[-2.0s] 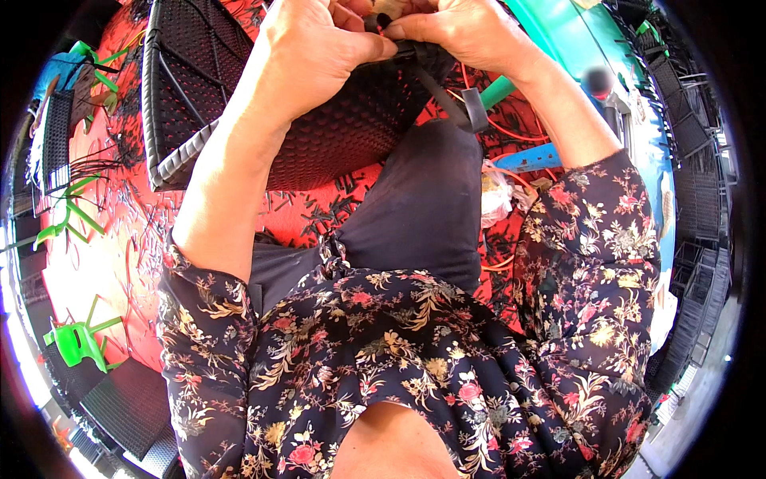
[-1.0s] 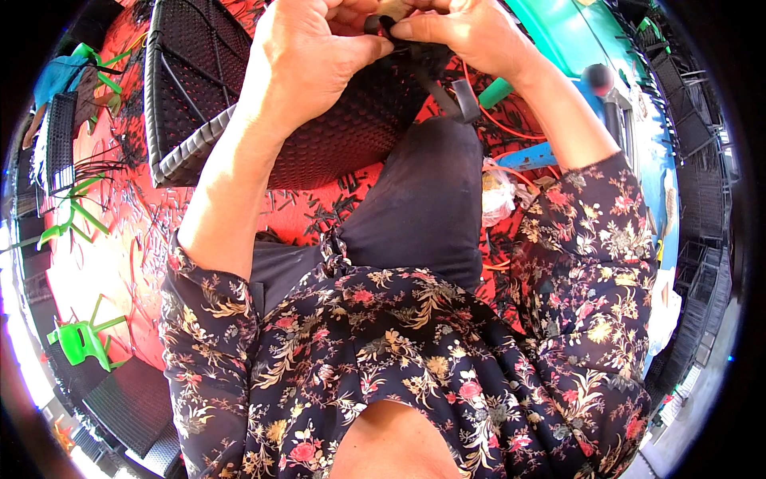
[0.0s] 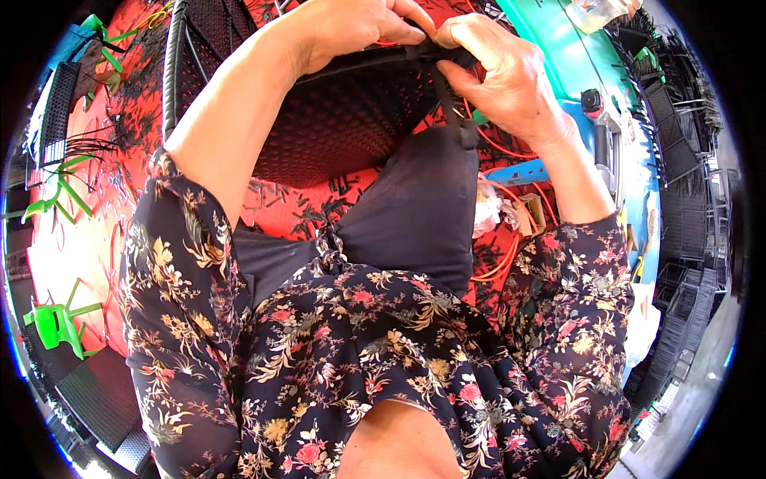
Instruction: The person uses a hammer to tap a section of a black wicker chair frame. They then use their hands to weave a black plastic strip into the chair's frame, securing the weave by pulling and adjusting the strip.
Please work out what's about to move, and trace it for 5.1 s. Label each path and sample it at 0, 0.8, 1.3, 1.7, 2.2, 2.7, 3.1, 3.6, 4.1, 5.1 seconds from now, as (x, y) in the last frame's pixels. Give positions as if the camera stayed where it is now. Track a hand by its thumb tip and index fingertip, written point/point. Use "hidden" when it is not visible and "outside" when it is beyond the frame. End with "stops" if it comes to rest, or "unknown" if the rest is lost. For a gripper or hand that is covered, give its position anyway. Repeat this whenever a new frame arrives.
black wicker chair frame: (311, 96) (312, 101) (316, 114) (315, 119) (315, 118) (315, 114) (315, 111) (319, 126) (329, 119) (320, 112)
black plastic strip: (450, 105) (451, 94) (439, 112) (464, 112) (464, 112) (470, 113) (471, 114) (473, 110) (459, 104) (457, 106)
left hand: (414, 41)/(428, 43) (421, 45)/(419, 44) (417, 56)/(417, 51) (422, 55)/(424, 50) (422, 53)/(423, 53) (425, 48)/(419, 53) (417, 40)/(424, 44) (433, 73)/(432, 47) (424, 63)/(428, 43) (408, 55)/(413, 45)
right hand: (447, 64)/(439, 40) (475, 50)/(460, 78) (440, 101)/(439, 94) (457, 71)/(454, 69) (444, 68)/(431, 33) (440, 71)/(433, 33) (441, 51)/(433, 36) (440, 54)/(445, 46) (456, 78)/(445, 41) (436, 57)/(434, 46)

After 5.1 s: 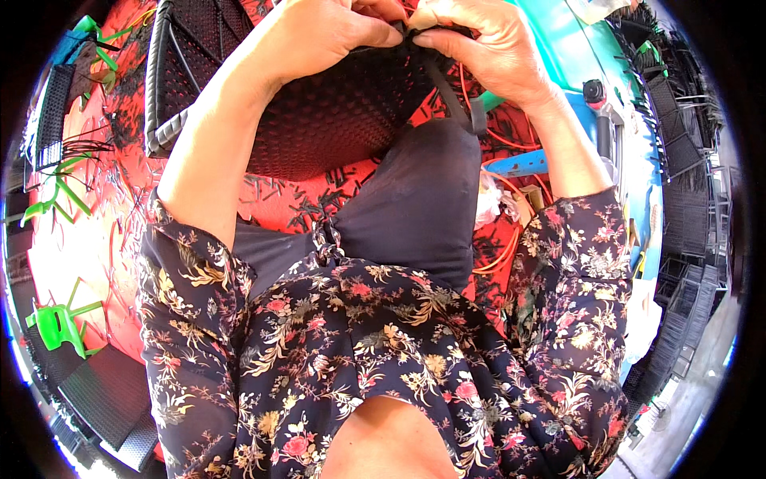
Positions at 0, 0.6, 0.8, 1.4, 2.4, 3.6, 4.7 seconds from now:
black wicker chair frame: (299, 102) (291, 98) (289, 102) (285, 104) (286, 109) (271, 115) (276, 120)
black plastic strip: (445, 90) (442, 101) (436, 105) (452, 108) (433, 128) (442, 129) hidden
left hand: (392, 38)/(397, 28) (400, 33)/(404, 25) (398, 35)/(404, 28) (382, 39)/(395, 38) (365, 61)/(405, 66) (395, 51)/(428, 60) (425, 66)/(435, 81)
right hand: (421, 40)/(418, 27) (425, 42)/(432, 40) (426, 53)/(431, 47) (419, 61)/(423, 41) (414, 74)/(417, 57) (422, 71)/(426, 60) (425, 86)/(427, 73)

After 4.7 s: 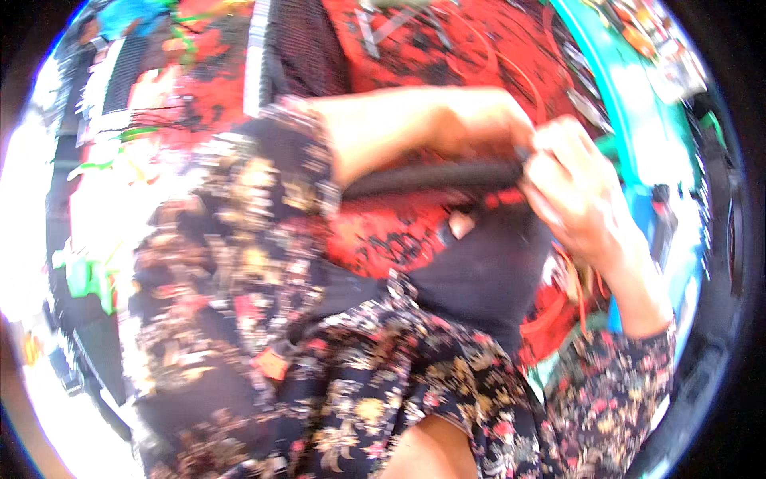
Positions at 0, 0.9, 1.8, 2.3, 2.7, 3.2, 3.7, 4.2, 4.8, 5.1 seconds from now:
black wicker chair frame: (377, 174) (288, 113) (361, 195) (362, 212) (373, 208) (370, 202) (368, 195) (370, 182) (373, 173) (379, 172)
black plastic strip: hidden (531, 223) (526, 228) (525, 244) (546, 246) (549, 236) (550, 231) (551, 224) (548, 217) (549, 215)
left hand: (517, 145)/(522, 159) (515, 175)/(518, 184) (507, 169)/(514, 177) (502, 181)/(519, 185) (526, 181)/(543, 179) (521, 158)/(533, 153) (524, 157)/(537, 157) (516, 138)/(526, 136) (504, 120)/(510, 127) (502, 112)/(507, 119)
right hand: (526, 178)/(532, 169) (534, 184)/(516, 157) (526, 183)/(529, 174) (524, 200)/(526, 186) (528, 209)/(542, 166) (536, 178)/(540, 162) (532, 163)/(543, 156) (525, 160)/(533, 142) (527, 142)/(528, 135) (535, 139)/(533, 135)

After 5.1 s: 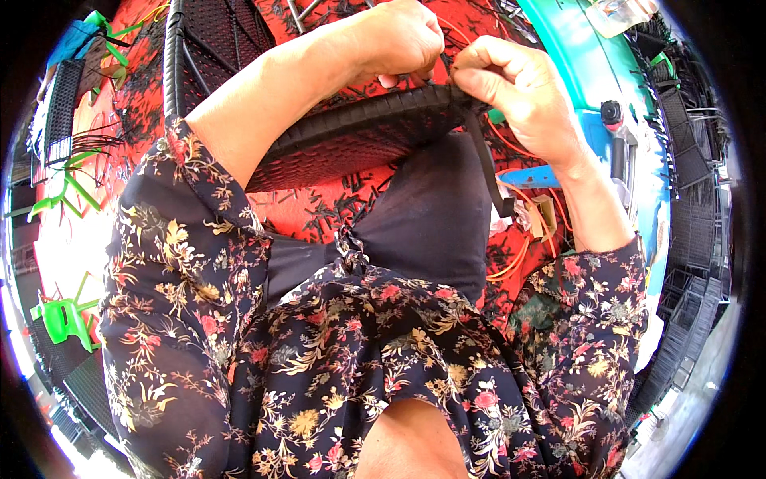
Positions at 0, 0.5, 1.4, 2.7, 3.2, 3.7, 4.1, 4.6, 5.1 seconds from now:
black wicker chair frame: (302, 129) (302, 133) (300, 135) (311, 110) (307, 95) (303, 97) (304, 97) (293, 97) (274, 113)
black plastic strip: (482, 153) (484, 162) (488, 164) (451, 136) (445, 119) (450, 129) (452, 125) (453, 128) (483, 55)
left hand: (425, 58)/(434, 65) (438, 84)/(448, 90) (423, 92)/(418, 99) (386, 82)/(378, 88) (386, 70)/(381, 79) (385, 82)/(387, 90) (418, 63)/(426, 62) (419, 72)/(420, 58) (427, 78)/(429, 60)
right hand: (454, 78)/(456, 76) (456, 93)/(458, 85) (446, 103)/(463, 87) (442, 62)/(421, 58) (473, 95)/(445, 47) (443, 89)/(431, 68) (443, 87)/(431, 63) (478, 89)/(470, 56) (446, 95)/(459, 78)

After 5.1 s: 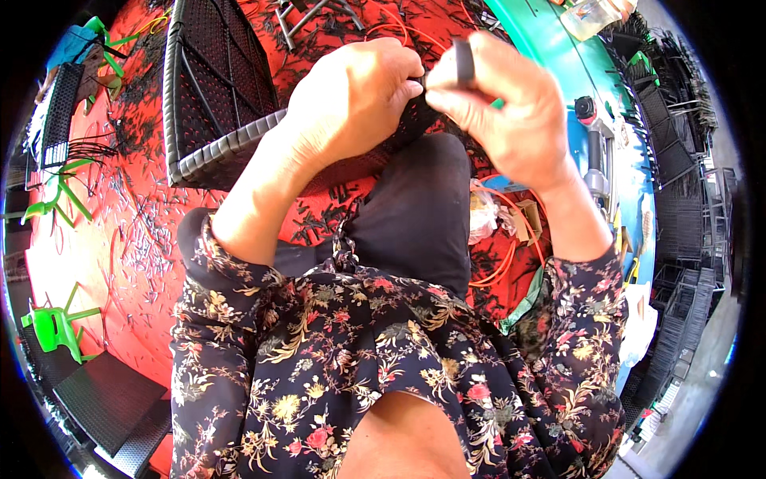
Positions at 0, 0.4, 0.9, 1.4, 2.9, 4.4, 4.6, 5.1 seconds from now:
black wicker chair frame: (273, 120) (279, 119) (280, 119) (273, 124) (277, 132) (299, 116) stops
black plastic strip: (463, 62) (429, 36) (437, 54) (448, 63) (449, 85) (438, 70) (434, 65) (437, 60)
left hand: (414, 86)/(415, 70) (416, 85)/(405, 73) (407, 92)/(407, 74) (408, 95)/(405, 79) (401, 99)/(400, 87) (412, 63)/(414, 52) (408, 61)/(413, 53) (411, 56)/(415, 49)
right hand: (431, 100)/(443, 83) (423, 29)/outside (453, 24)/(439, 17) (440, 41)/(436, 38) (425, 80)/(429, 70) (450, 85)/(451, 72) (446, 81)/(442, 66) (449, 74)/(440, 60)

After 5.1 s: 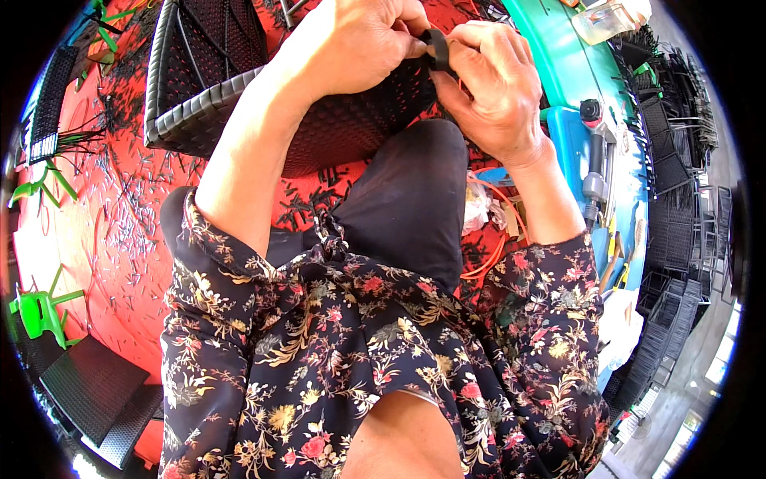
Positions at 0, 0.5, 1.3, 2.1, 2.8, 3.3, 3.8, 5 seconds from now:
black wicker chair frame: (287, 96) (286, 99) (303, 112) (304, 111) (279, 101) (264, 89) (259, 85) (259, 75)
black plastic strip: (439, 48) (437, 56) (446, 85) (428, 79) (446, 53) (444, 75) (448, 71) (433, 59)
left hand: (412, 42)/(417, 35) (416, 48)/(421, 40) (434, 59)/(438, 41) (421, 49)/(427, 34) (405, 63)/(411, 46) (415, 67)/(425, 48) (412, 82)/(419, 61) (395, 87)/(414, 55)
right hand: (451, 64)/(443, 49) (454, 65)/(446, 43) (442, 113)/(453, 108) (436, 114)/(432, 93) (477, 58)/(451, 60) (450, 101)/(450, 78) (460, 76)/(441, 34) (443, 71)/(437, 46)

